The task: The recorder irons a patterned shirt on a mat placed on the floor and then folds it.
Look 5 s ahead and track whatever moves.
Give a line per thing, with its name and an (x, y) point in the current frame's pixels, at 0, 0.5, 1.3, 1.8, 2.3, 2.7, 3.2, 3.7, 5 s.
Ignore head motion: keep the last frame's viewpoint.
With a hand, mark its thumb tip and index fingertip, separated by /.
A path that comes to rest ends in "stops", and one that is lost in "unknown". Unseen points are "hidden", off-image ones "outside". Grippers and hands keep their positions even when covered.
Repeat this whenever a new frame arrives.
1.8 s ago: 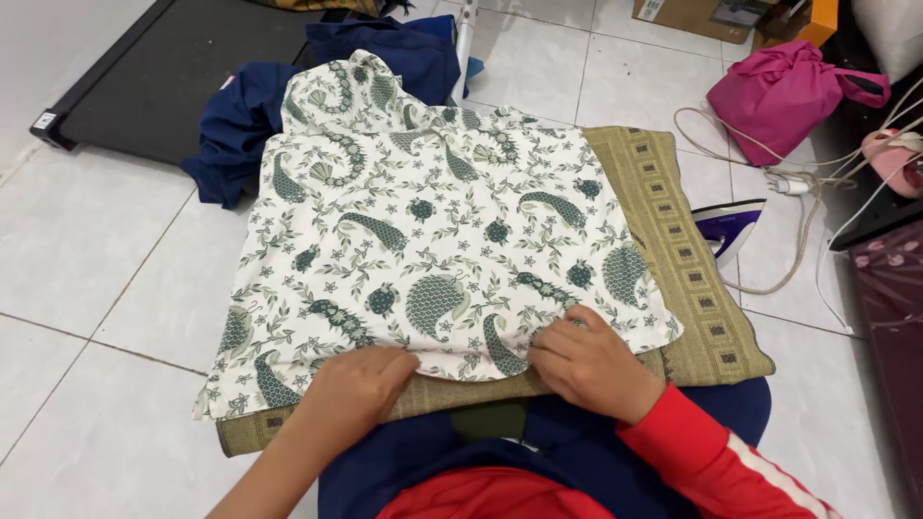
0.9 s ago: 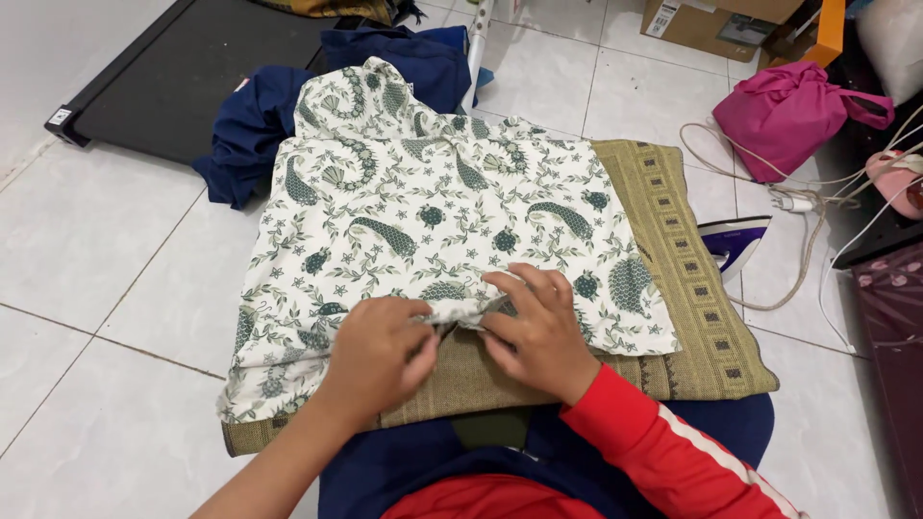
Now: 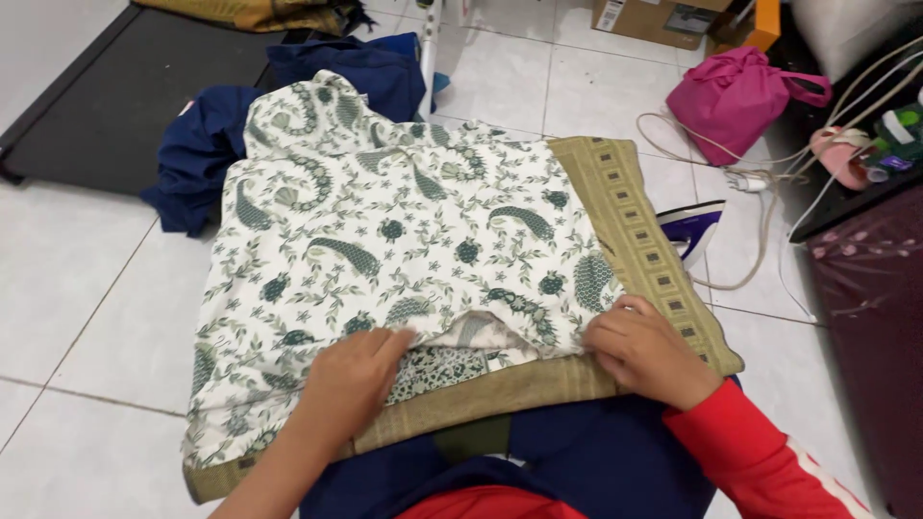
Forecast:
white and green paisley shirt: (401, 252) (401, 254) (416, 243) (412, 247) (405, 245) (403, 244) (405, 245) (405, 232) (406, 218)
purple and white iron: (689, 226) (689, 226) (702, 220) (531, 269) (516, 286) (466, 304) (548, 287) (581, 268) (554, 171)
left hand: (391, 359)/(401, 340) (432, 380)/(430, 330) (297, 327)/(274, 293) (357, 255)/(329, 220) (345, 240)/(335, 240) (344, 239)/(334, 238) (339, 236)/(331, 238) (414, 195)/(397, 173) (548, 84)/(553, 82)
right hand: (599, 353)/(588, 344) (599, 341)/(594, 315) (713, 219)/(714, 226) (506, 274)/(525, 255) (481, 302)/(504, 282) (431, 306)/(472, 293) (503, 279)/(542, 275) (548, 280)/(571, 256) (522, 191)/(547, 173)

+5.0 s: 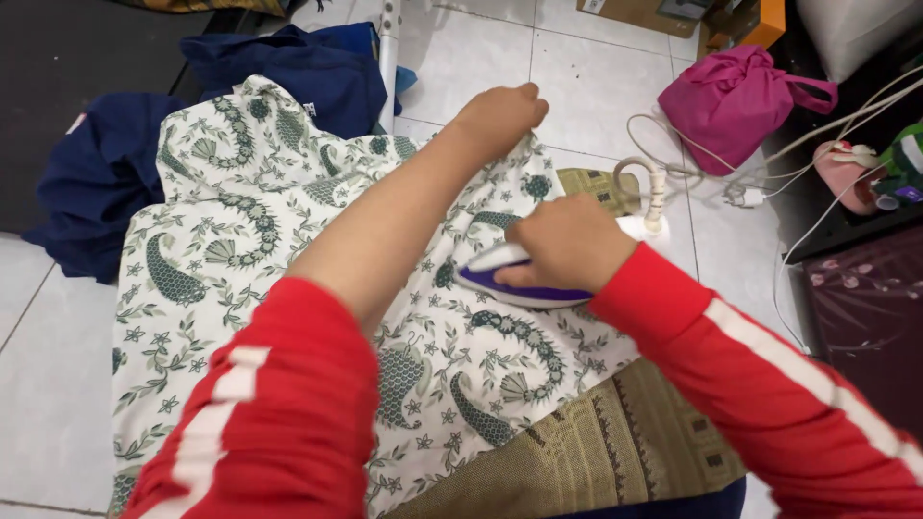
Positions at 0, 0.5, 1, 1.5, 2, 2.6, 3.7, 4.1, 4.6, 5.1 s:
white and green paisley shirt: (361, 281) (357, 300) (372, 284) (350, 296) (323, 347) (336, 337) (335, 322) (335, 322) (363, 268) (351, 294)
purple and white iron: (541, 274) (560, 312) (537, 348) (499, 344) (508, 357) (468, 401) (624, 302) (720, 234) (661, 270) (671, 261)
left hand: (524, 123)/(530, 120) (304, 244)/(271, 219) (269, 201)/(244, 193) (245, 315)/(209, 308) outside/(307, 477) outside (449, 439)/(425, 370) (493, 367)/(498, 331) (564, 272)/(580, 247) (579, 231)/(574, 219)
right hand: (498, 276)/(529, 249) (507, 338)/(540, 312) (496, 379)/(518, 338) (444, 365)/(476, 325) (451, 395)/(478, 360) (406, 444)/(444, 397) (577, 295)/(619, 275) (740, 257)/(749, 233) (674, 288)/(678, 277) (622, 249)/(637, 209)

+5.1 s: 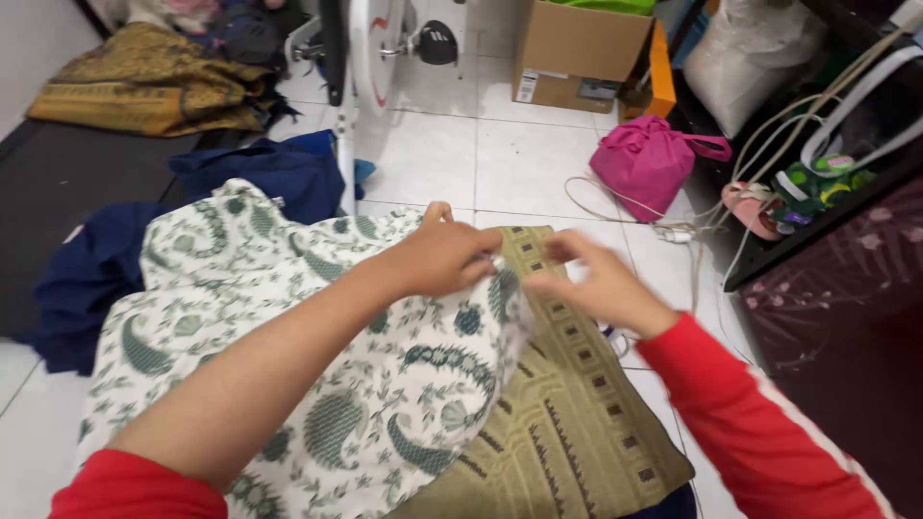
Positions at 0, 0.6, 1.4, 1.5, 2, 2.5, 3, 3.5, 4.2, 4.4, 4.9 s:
white and green paisley shirt: (303, 346) (327, 356) (277, 73) (315, 204) (349, 347) (353, 337) (318, 343) (340, 270) (307, 286) (315, 286) (288, 295)
purple and white iron: (611, 332) (611, 332) (611, 332) (611, 332) (611, 332) (611, 332) (611, 332) (611, 332) (611, 332) (542, 282) (495, 249)
left hand: (490, 272)/(486, 263) (278, 250)/(279, 231) outside outside outside outside (193, 349)/(114, 342) (197, 318)/(176, 325) (391, 406)/(377, 380) (394, 386)/(386, 376) (317, 457)/(310, 419)
right hand: (533, 283)/(545, 249) (639, 337)/(588, 322) (674, 170)/(686, 152) (641, 259)/(639, 232) (623, 397)/(607, 376) (638, 374)/(623, 366) (635, 232)/(629, 229) (624, 173)/(641, 136) (625, 316)/(634, 305) (610, 310)/(613, 309) (634, 227)/(642, 230)

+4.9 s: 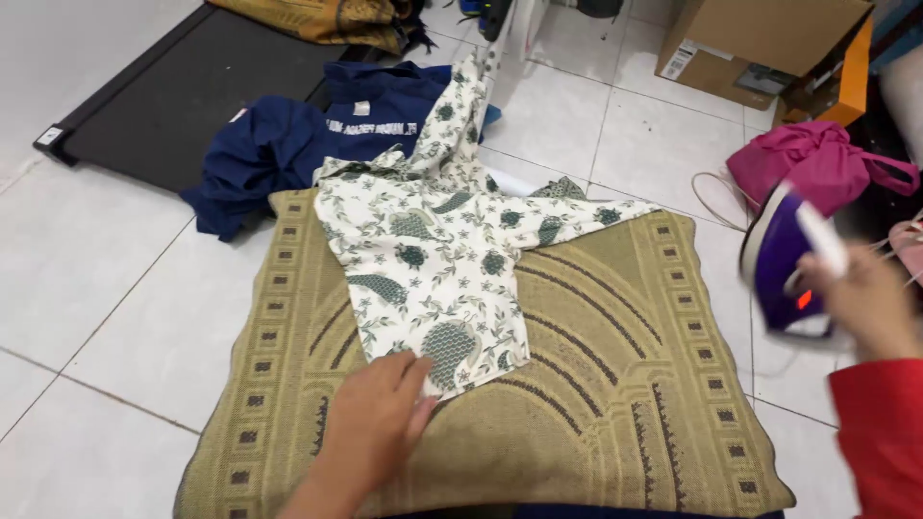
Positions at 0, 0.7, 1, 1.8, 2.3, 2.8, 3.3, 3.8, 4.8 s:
white and green paisley shirt: (440, 238) (393, 245) (388, 246) (390, 232) (386, 226) (412, 241) stops
purple and white iron: (793, 267) (409, 304) (436, 280) (431, 283) (377, 276) (437, 288) (439, 344) (461, 367) (831, 267)
left hand: (434, 397)/(435, 361) (393, 424)/(395, 407) (329, 263)/(310, 238) (328, 278)/(327, 263) (384, 435)/(382, 398) (384, 417)/(378, 409) (301, 328)/(325, 324) (296, 307)/(325, 306) (501, 369)/(495, 344)
right hand: (798, 261)/(805, 266) (400, 295)/(435, 268) (423, 276)/(454, 252) (415, 296)/(444, 274) (345, 276)/(374, 252) (400, 274)/(429, 255) (400, 364)/(421, 330) (415, 398)/(439, 360) (840, 273)/(852, 264)

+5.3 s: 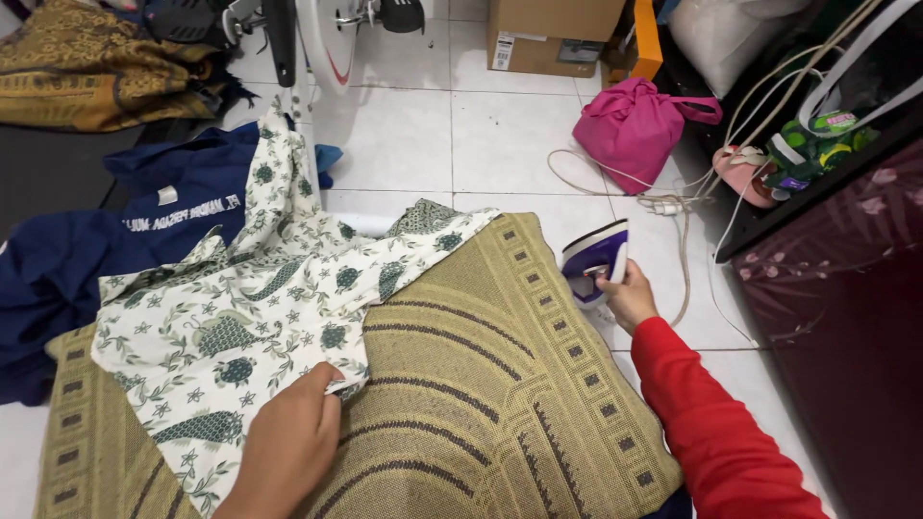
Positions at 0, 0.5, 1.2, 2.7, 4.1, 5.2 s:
white and green paisley shirt: (252, 317) (263, 266) (279, 92) (324, 369) (356, 375) (415, 338)
left hand: (330, 395)/(333, 383) (286, 338)/(284, 313) outside (26, 475)/(18, 487) outside/(31, 490) (553, 229)/(539, 223)
right hand: (598, 279)/(606, 264) (533, 241)/(536, 219) (644, 18)/(628, 2) (586, 349)/(625, 341) (619, 373)/(640, 377) (657, 377)/(663, 392)

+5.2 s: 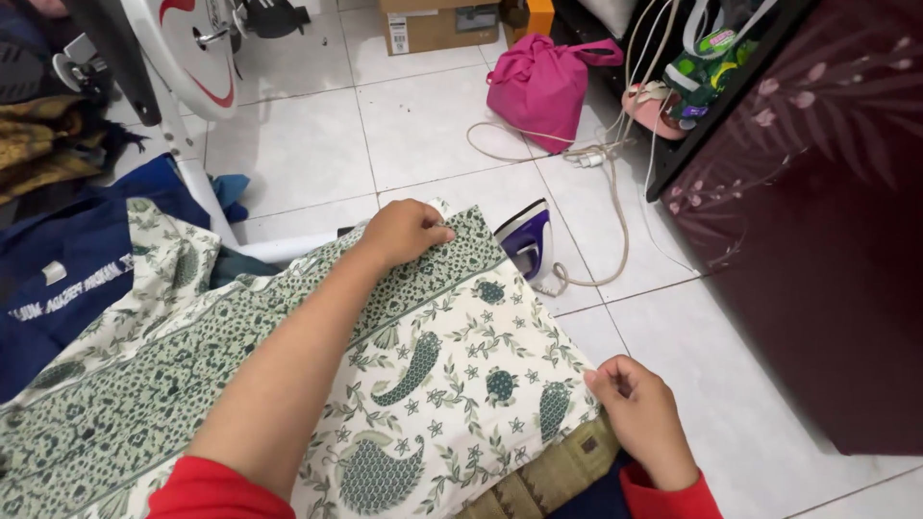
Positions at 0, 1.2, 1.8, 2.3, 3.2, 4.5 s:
white and green paisley shirt: (339, 382) (239, 481) (237, 479) (178, 511) (234, 487) (261, 394)
left hand: (454, 239)/(440, 234) outside outside outside outside (436, 222)/(450, 221)
right hand: (588, 374)/(597, 388) (551, 375)/(551, 350) (555, 350)/(571, 361) (536, 381)/(555, 379) (548, 410)/(573, 392) (486, 307)/(492, 292)

